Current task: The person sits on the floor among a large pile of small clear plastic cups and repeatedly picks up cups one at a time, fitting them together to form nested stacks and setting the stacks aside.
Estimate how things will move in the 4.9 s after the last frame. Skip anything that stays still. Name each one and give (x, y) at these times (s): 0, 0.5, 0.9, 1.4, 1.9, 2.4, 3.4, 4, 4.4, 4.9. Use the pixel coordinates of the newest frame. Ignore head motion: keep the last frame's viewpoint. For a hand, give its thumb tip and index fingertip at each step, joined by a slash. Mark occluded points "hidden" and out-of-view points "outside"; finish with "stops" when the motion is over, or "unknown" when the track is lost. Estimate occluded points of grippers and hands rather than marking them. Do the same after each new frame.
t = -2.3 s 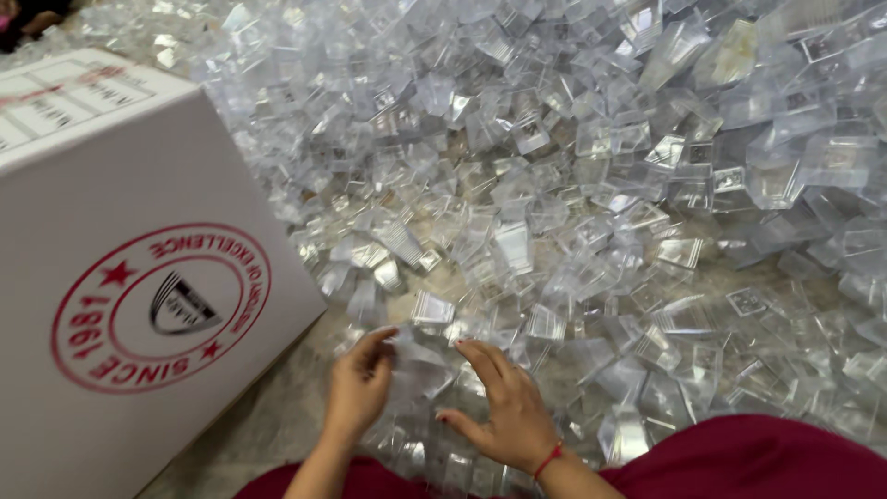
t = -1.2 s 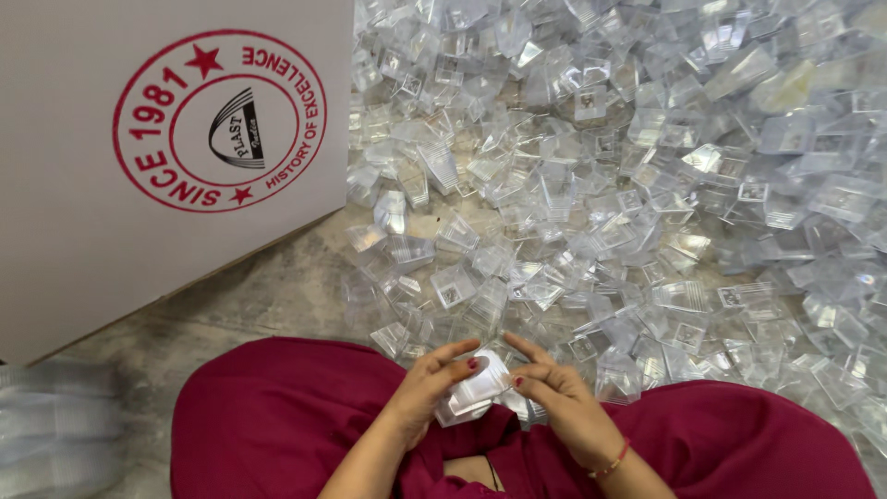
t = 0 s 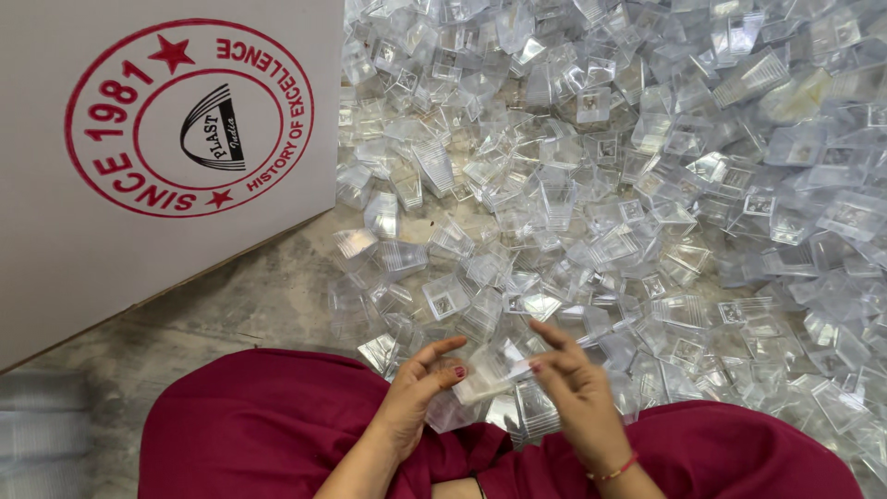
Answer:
stack of clear plastic cups: (455, 402) (460, 408) (456, 408) (454, 406) (458, 416) (440, 389) (419, 369) (446, 398) (463, 382) (464, 378)
clear plastic cup: (502, 366) (514, 354) (545, 336) (569, 344) (499, 366) outside hidden hidden hidden hidden
clear plastic cup: hidden hidden hidden hidden hidden hidden hidden hidden (628, 274) (577, 305)
left hand: (458, 374)/(465, 341) (467, 372)/(474, 368) (465, 371)/(474, 373) (459, 366)/(474, 369) (473, 380)/(483, 372) (428, 349)/(455, 350) (401, 329)/(424, 339) (433, 370)/(442, 342) (486, 406)/(476, 342) (485, 396)/(479, 347)
right hand: (538, 368)/(520, 367) (531, 369)/(517, 370) (575, 346)/(559, 350) (583, 338)/(574, 338) (499, 365)/(492, 344) outside outside (623, 283)/(667, 259) (607, 271)/(627, 260) (603, 314)/(582, 309)

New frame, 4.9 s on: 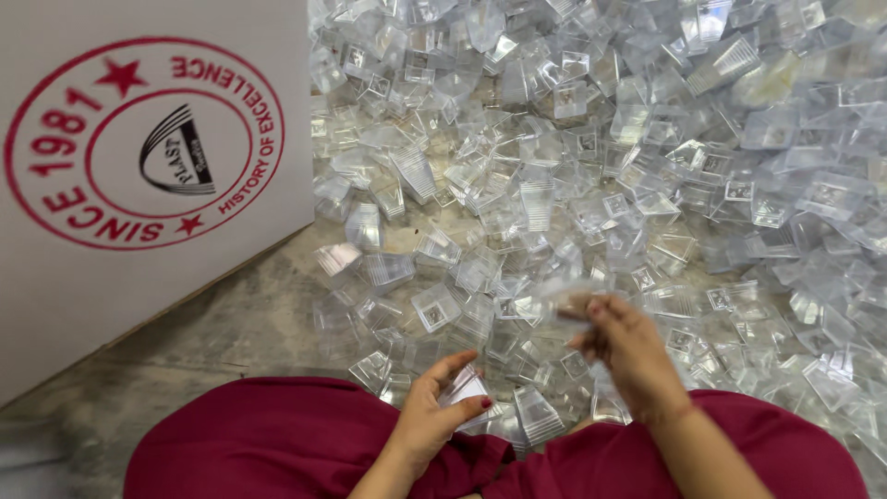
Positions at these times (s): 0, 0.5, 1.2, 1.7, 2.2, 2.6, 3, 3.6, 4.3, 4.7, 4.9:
stack of clear plastic cups: (464, 387) (468, 390) (473, 398) (444, 406) (438, 394) (395, 368) (390, 361) (420, 402) (463, 397) stops
clear plastic cup: (571, 302) (508, 392) (505, 408) (536, 373) (648, 430) hidden hidden hidden hidden hidden hidden
clear plastic cup: hidden hidden hidden hidden hidden hidden hidden hidden (623, 244) (605, 255) (606, 262)
left hand: (487, 403)/(476, 353) (489, 408)/(483, 363) (494, 410)/(485, 357) (418, 360)/(478, 351) (402, 350)/(460, 349) (364, 326)/(409, 335) (360, 327)/(397, 329) (400, 359)/(429, 357) (418, 368)/(453, 343) (433, 361)/(463, 338) (442, 362)/(464, 338)
right hand: (597, 310)/(576, 305) (535, 407)/(514, 378) (516, 415)/(502, 405) (560, 363)/(544, 357) (692, 437)/(656, 389) outside outside (667, 391)/(701, 356) (605, 254)/(645, 218) (588, 261)/(604, 261) (617, 261)/(611, 267)

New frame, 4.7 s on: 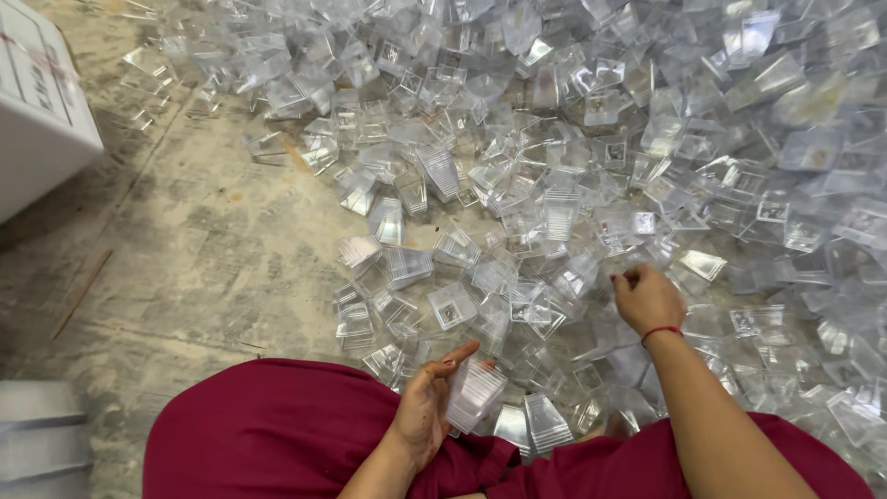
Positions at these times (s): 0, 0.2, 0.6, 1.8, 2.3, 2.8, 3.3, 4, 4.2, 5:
stack of clear plastic cups: (474, 394) (472, 394) (489, 421) (495, 432) (477, 409) (482, 392) (478, 398) (463, 393) (459, 386) outside
clear plastic cup: (626, 269) (628, 276) (518, 398) (517, 405) hidden hidden hidden hidden hidden hidden
left hand: (447, 361)/(478, 341) (455, 363)/(478, 341) (503, 414)/(508, 370) (506, 405)/(513, 368) (481, 362)/(485, 346) (494, 374)/(481, 329) (507, 413)/(491, 344) (492, 410)/(467, 336) (494, 411)/(464, 334) outside
right hand: (609, 273)/(625, 275) (639, 276)/(633, 282) (546, 412)/(528, 400) (552, 396)/(523, 386) (532, 324)/(534, 311) (523, 390)/(511, 385) (536, 414)/(533, 410) (521, 390)/(511, 384) (592, 351)/(578, 369) (597, 327)/(591, 354)

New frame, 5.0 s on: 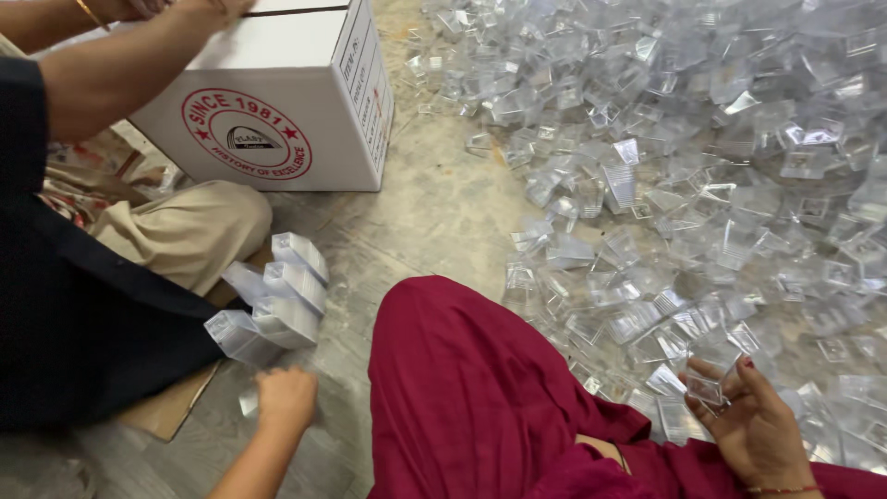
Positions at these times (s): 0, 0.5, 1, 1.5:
clear plastic cup: (711, 377) (675, 392) (598, 360) (621, 340)
left hand: (307, 386)/(303, 382) (470, 324)/(464, 295) (599, 354)/(608, 337) (634, 359)/(617, 322)
right hand: (747, 364)/(734, 388) (693, 385)/(669, 384) (646, 344)/(654, 317) (699, 354)/(683, 366)

